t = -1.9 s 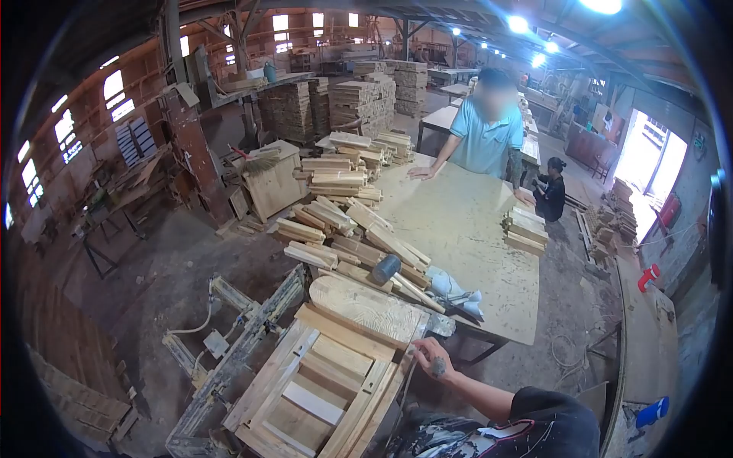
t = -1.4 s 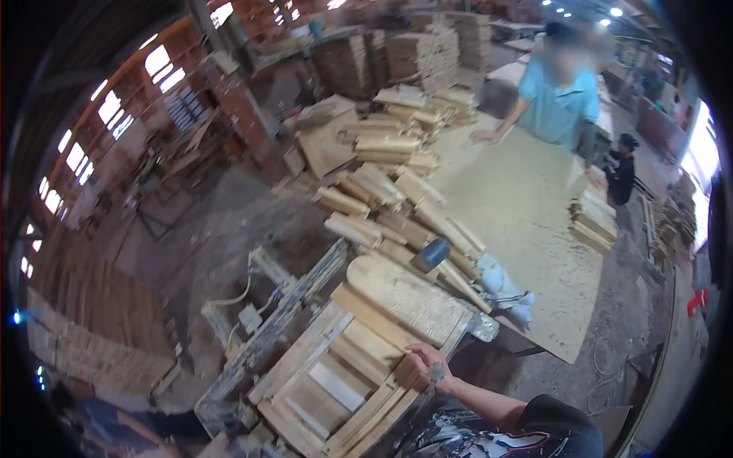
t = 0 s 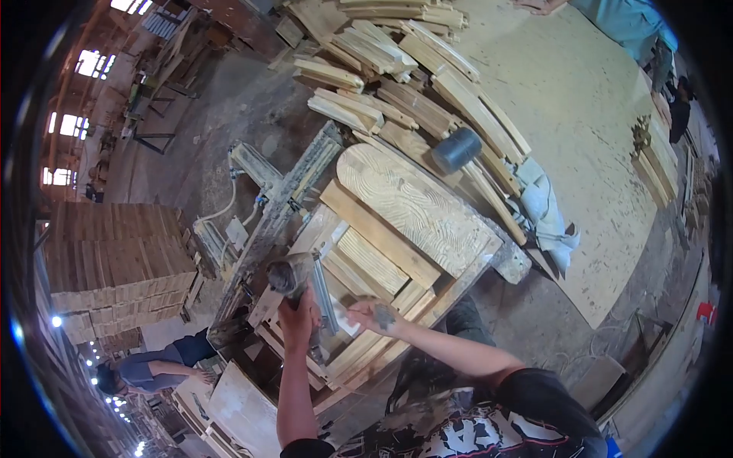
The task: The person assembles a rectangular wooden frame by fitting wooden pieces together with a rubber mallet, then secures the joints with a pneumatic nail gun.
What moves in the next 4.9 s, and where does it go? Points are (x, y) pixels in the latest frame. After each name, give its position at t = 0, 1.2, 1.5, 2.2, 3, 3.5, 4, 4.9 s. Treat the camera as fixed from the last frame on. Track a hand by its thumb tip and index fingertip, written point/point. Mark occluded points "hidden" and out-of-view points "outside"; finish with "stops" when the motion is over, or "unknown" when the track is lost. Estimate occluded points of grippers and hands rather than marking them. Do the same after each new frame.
pneumatic nail gun: (300, 286) (357, 337) (263, 365) (256, 352) (288, 400) (306, 396) (307, 395) hidden
left hand: (311, 291)/(309, 291) (360, 352)/(354, 345) (268, 367)/(273, 369) (258, 350)/(263, 353) (292, 409)/(286, 406) (306, 411)/(297, 397) (308, 410)/(297, 397) unknown
right hand: (347, 313)/(348, 317) (391, 342)/(392, 341) (358, 365)/(361, 354) (356, 345)/(359, 336) stops

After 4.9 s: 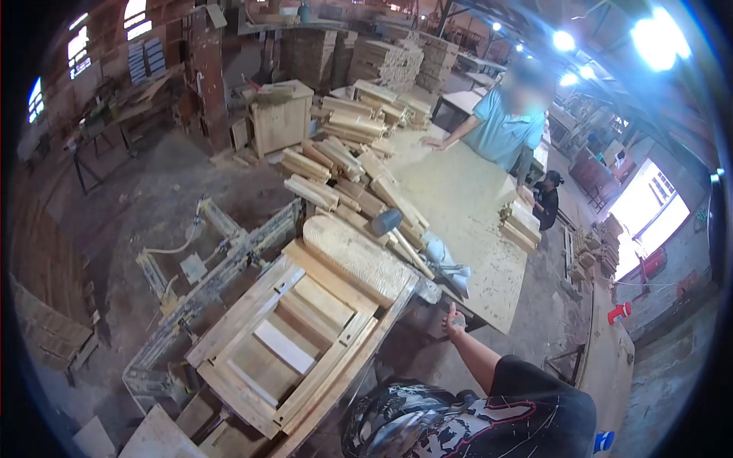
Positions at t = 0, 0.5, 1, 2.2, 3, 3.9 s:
rectangular wooden frame: (282, 343) (282, 343) (282, 343) (151, 449) hidden hidden

